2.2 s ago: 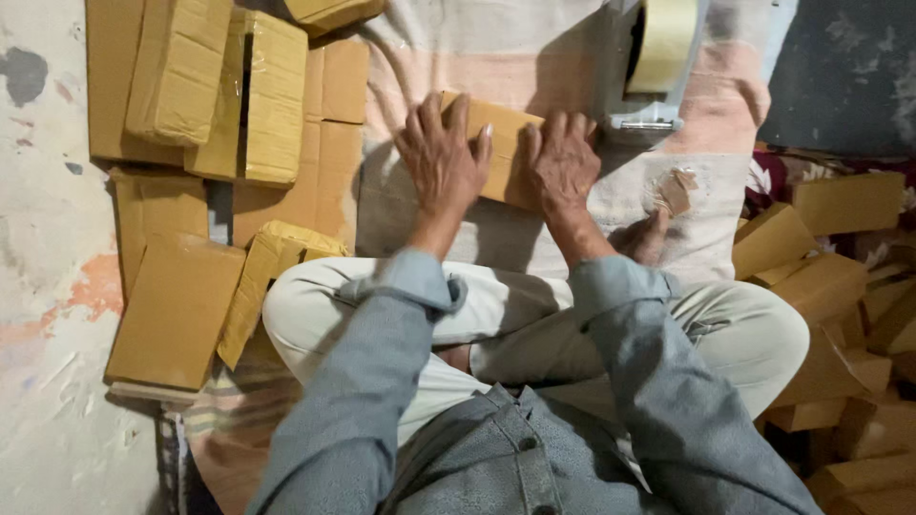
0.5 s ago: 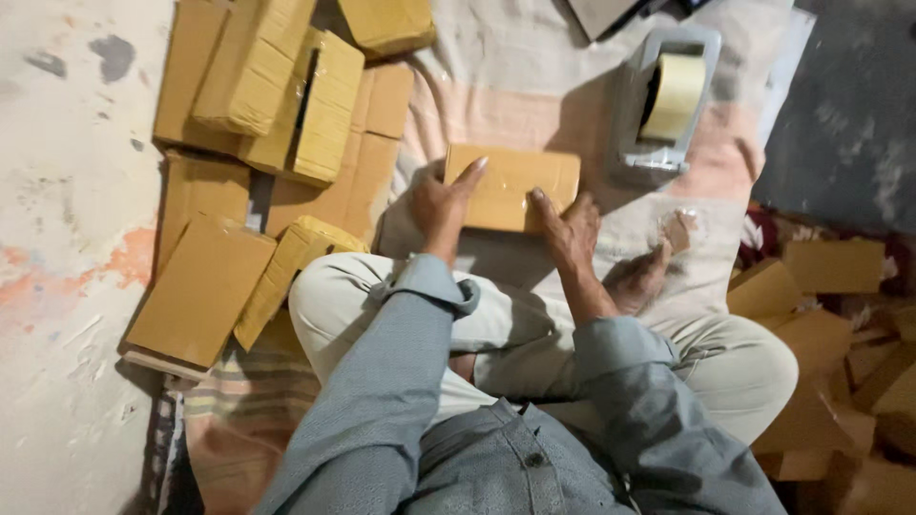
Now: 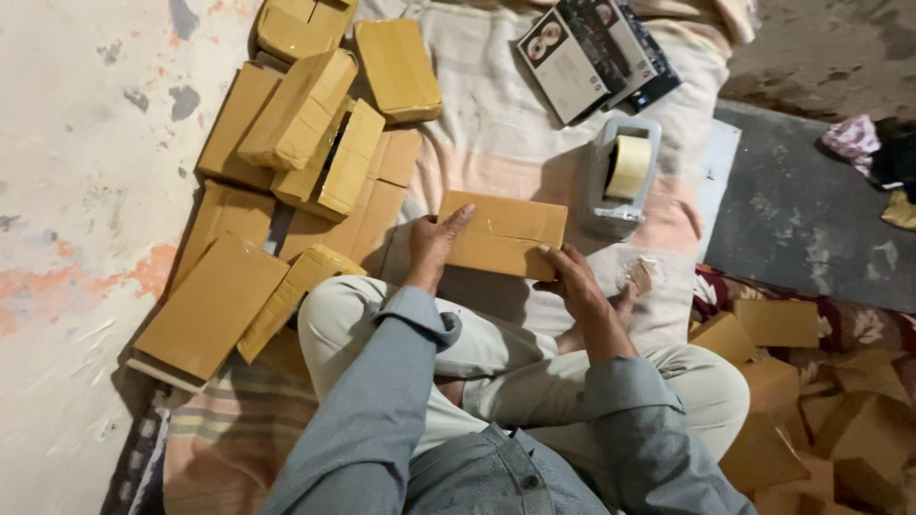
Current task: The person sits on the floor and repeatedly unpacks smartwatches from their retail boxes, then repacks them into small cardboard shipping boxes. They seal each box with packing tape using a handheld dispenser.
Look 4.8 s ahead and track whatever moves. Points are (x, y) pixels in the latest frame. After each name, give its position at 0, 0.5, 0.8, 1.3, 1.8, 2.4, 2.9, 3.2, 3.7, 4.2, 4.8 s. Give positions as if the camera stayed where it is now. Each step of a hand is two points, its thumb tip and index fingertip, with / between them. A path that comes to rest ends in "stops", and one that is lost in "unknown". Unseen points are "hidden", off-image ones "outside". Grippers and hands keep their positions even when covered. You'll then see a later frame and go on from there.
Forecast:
taped brown cardboard box: (502, 235) (798, 271) hidden hidden hidden hidden hidden hidden hidden hidden hidden
yellow-taped shipping box with loose lid: (396, 69) (396, 69) (396, 69) (396, 69) (396, 69) (396, 69) (392, 74) (397, 78) (372, 84) (250, 204) (281, 205)
left hand: (472, 211)/(465, 222) (455, 228)/(452, 232) (463, 244)/(458, 252) (473, 248)/(465, 252) (433, 245)/(434, 244) (421, 201)/(418, 199) (435, 101)/(376, 68) (430, 114)/(386, 67) (345, 143)/(351, 123) (295, 260)/(246, 213) (504, 107)/(488, 113)
right hand: (547, 248)/(540, 248) (813, 326)/(810, 330) (858, 301)/(852, 303) (773, 244)/(768, 242) (652, 281)/(646, 276) (567, 282)/(564, 278) (536, 265)/(541, 262) (530, 260)/(537, 256) (531, 262)/(536, 256) (528, 269)/(535, 262) (528, 281)/(533, 272)

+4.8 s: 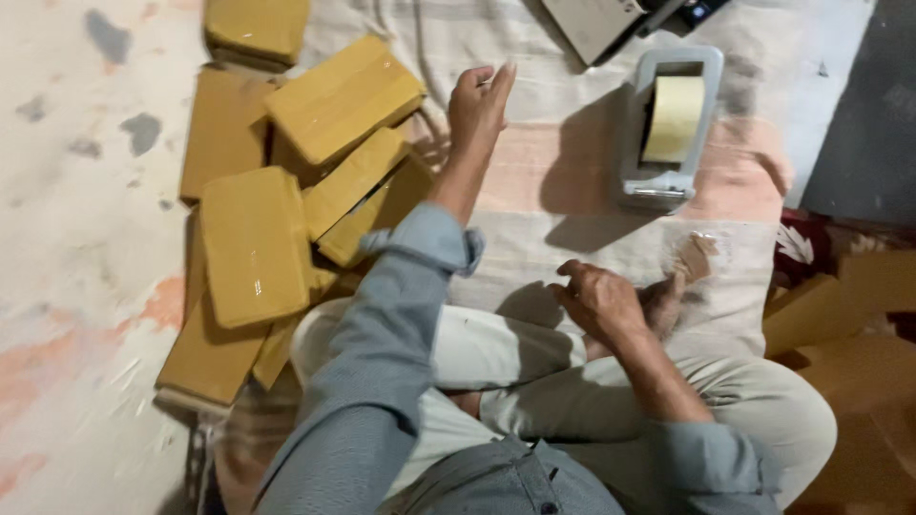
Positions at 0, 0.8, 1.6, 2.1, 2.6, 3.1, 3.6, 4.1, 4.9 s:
black smartwatch box lid: (594, 23) (512, 140) (498, 227) (491, 207) (499, 205) (506, 210) (513, 207) (507, 207) (519, 219)
white smartwatch box base with tray: (594, 23) (512, 140) (508, 227) (509, 214) (509, 201) (517, 198) (526, 196) (528, 199) (541, 224)
left hand: (508, 71)/(490, 75) (537, 191)/(464, 159) (494, 226)/(479, 225) (502, 208)/(486, 212) (509, 207)/(500, 215) (519, 213)/(501, 226) (523, 218)/(511, 223) (525, 220)/(505, 228) (525, 258)/(498, 184)
right hand: (554, 291)/(562, 276) (555, 286)/(565, 274) (510, 266)/(524, 239) (511, 235)/(510, 227) (515, 234)/(517, 230) (525, 237)/(526, 236) (530, 228)/(529, 230) (531, 228)/(531, 241) (540, 245)/(532, 236)

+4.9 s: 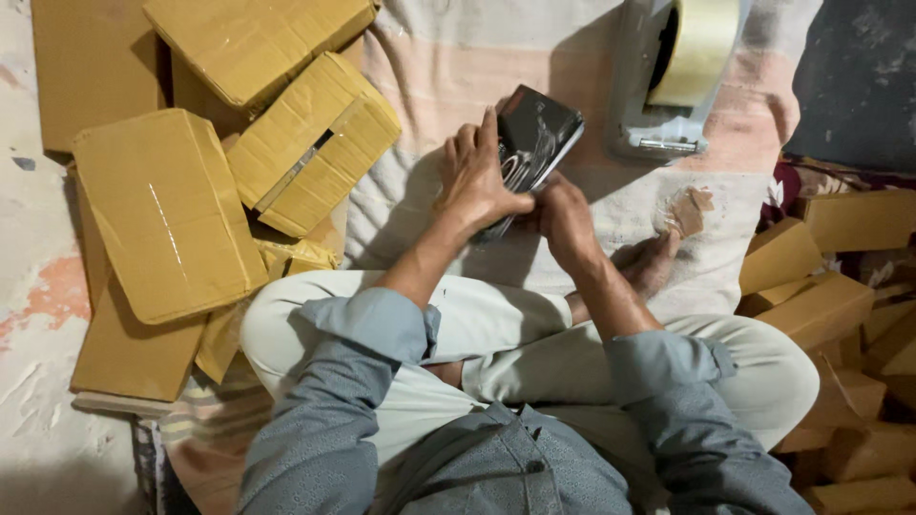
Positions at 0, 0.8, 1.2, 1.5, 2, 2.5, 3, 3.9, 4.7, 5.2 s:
black smartwatch box lid: (521, 154) (464, 157) (472, 153) (474, 154) (474, 126) (449, 142) (449, 139) (450, 154) (430, 158) (446, 139)
white smartwatch box base with tray: (550, 160) (536, 161) (529, 162) (529, 164) (513, 145) (500, 164) (488, 170) (493, 186) (490, 182) (495, 176)
white leaflet with QR codes: hidden hidden hidden hidden (535, 137) (535, 137) (491, 153) (497, 186) (542, 83) (542, 83)
left hand: (524, 199)/(490, 104) (489, 207)/(508, 116) (491, 213)/(506, 108) (493, 213)/(508, 106) (479, 191)/(472, 74) (447, 207)/(450, 87) (460, 206)/(451, 76) (451, 216)/(449, 98) (425, 218)/(435, 102) (457, 202)/(442, 85)
right hand: (543, 184)/(530, 171) (522, 195)/(544, 114) (542, 164)/(535, 124) (542, 170)/(534, 131) (556, 190)/(577, 116) (538, 213)/(555, 130) (515, 178)/(518, 130) (547, 181)/(538, 165) (470, 194)/(463, 182) (475, 218)/(478, 144)

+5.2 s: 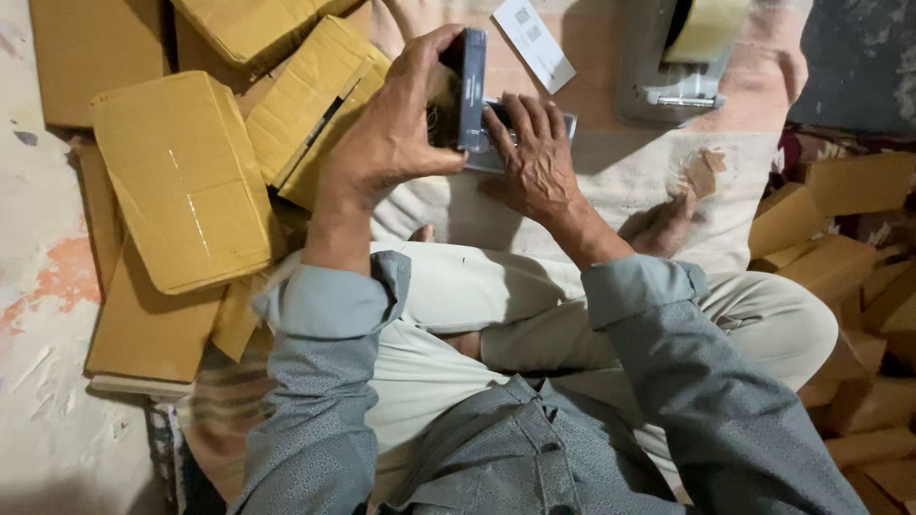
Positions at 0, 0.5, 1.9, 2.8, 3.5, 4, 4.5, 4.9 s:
black smartwatch box lid: (461, 93) (523, 112) (457, 105) outside outside outside outside outside
white smartwatch box base with tray: (508, 137) (511, 162) (497, 165) (505, 65) outside (551, 17) (546, 38) (491, 73)
white leaflet with QR codes: (534, 44) (534, 44) (534, 44) (534, 44) outside outside outside outside
long black watch strap: (498, 113) hidden (523, 135) stops
left hand: (470, 163)/(459, 31) (477, 166)/(486, 67) (426, 191)/(387, 83) (411, 43)/outside outside (441, 14)/outside (472, 34)/outside (438, 32)/outside
right hand: (484, 185)/(489, 105) (508, 186)/(501, 140) (507, 207)/(511, 190) (592, 120)/(597, 87) outside (624, 36)/outside (589, 69)/(610, 16) (598, 69)/(589, 66)

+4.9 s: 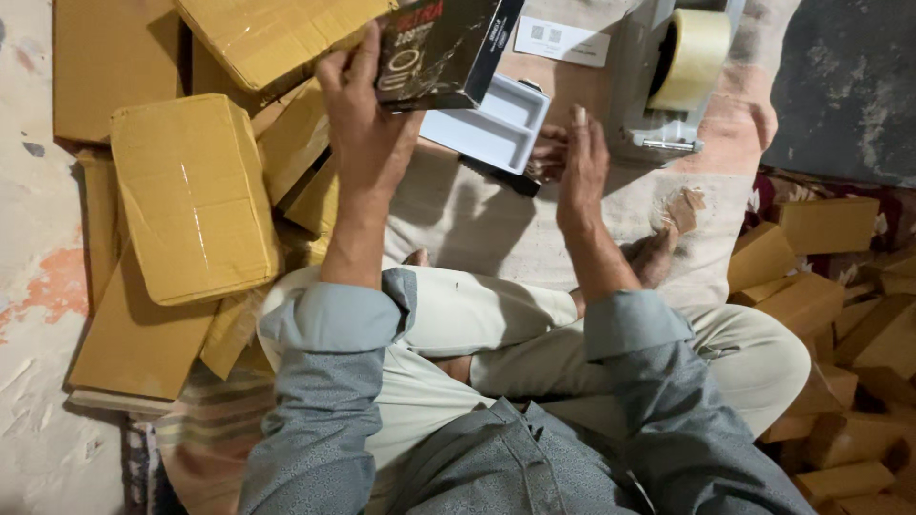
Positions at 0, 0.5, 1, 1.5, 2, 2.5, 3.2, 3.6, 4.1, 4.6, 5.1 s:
black smartwatch box lid: (447, 51) (374, 49) (406, 46) (410, 47) (416, 54) (418, 54) (409, 56) (417, 57) (426, 61) (458, 64) (426, 58)
white smartwatch box base with tray: (475, 122) (432, 95) (449, 111) (453, 113) (464, 111) (471, 105) (462, 104) (470, 108) (474, 116) (502, 130) (504, 112)
smartwatch body: hidden (521, 97) (544, 122) (569, 153) (577, 155) (639, 175) (574, 113) (575, 120) (576, 108) (515, 128) (452, 114)
left hand: (429, 85)/(367, 27) (377, 76)/(310, 23) (400, 89)/(331, 31) (409, 89)/(341, 27) (417, 83)/(354, 21) (417, 86)/(365, 28) (414, 91)/(362, 30) (416, 95)/(368, 33) (424, 96)/(375, 37) (449, 108)/(402, 50) (434, 89)/(403, 65)
right hand: (569, 121)/(561, 117) (502, 116)/(529, 80) (530, 131)/(541, 123) (655, 89)/(547, 121) (643, 98)/(573, 150) (718, 101)/(612, 53) (572, 138)/(560, 81) (605, 106)/(548, 113) (611, 103)/(555, 95) (526, 141)/(525, 106) (446, 103)/(456, 94)

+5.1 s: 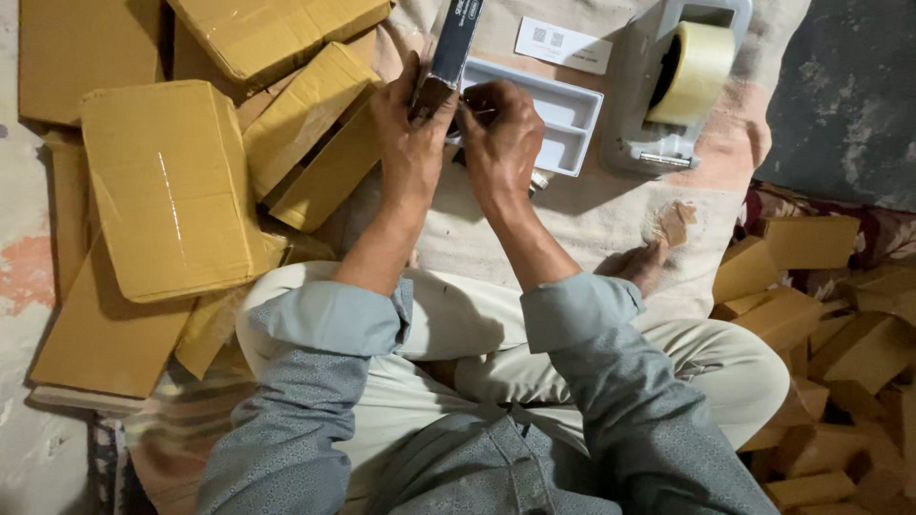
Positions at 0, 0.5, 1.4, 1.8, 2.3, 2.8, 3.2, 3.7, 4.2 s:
black smartwatch box lid: (447, 54) (440, 52) (345, 54) (317, 64) (323, 67) (326, 62) (382, 46) (452, 43) (377, 53)
white smartwatch box base with tray: (522, 117) (517, 112) (447, 67) (430, 64) (435, 63) (439, 60) (478, 73) (498, 128) (478, 85)
smartwatch body: (469, 114) (459, 110) (380, 78) (362, 79) (366, 73) (368, 75) (377, 79) (389, 83) (401, 88)
long black watch strap: (519, 178) (519, 178) (519, 178) (491, 173) (569, 134) (557, 143) (603, 117) (505, 93) (469, 65)
left hand: (454, 88)/(421, 60) (444, 78)/(424, 69) (369, 51)/(318, 25) (340, 40)/(332, 42) (345, 43)/(323, 38) (351, 42)/(319, 30) (398, 54)/(348, 14) (445, 81)/(386, 24) (393, 52)/(371, 43)
right hand: (463, 102)/(473, 94) (464, 113)/(477, 113) (581, 157)/(580, 140) (509, 193)/(518, 178) (574, 161)/(583, 156) (563, 168)/(579, 160) (634, 138)/(638, 117) (525, 79)/(526, 70) (607, 92)/(612, 98)

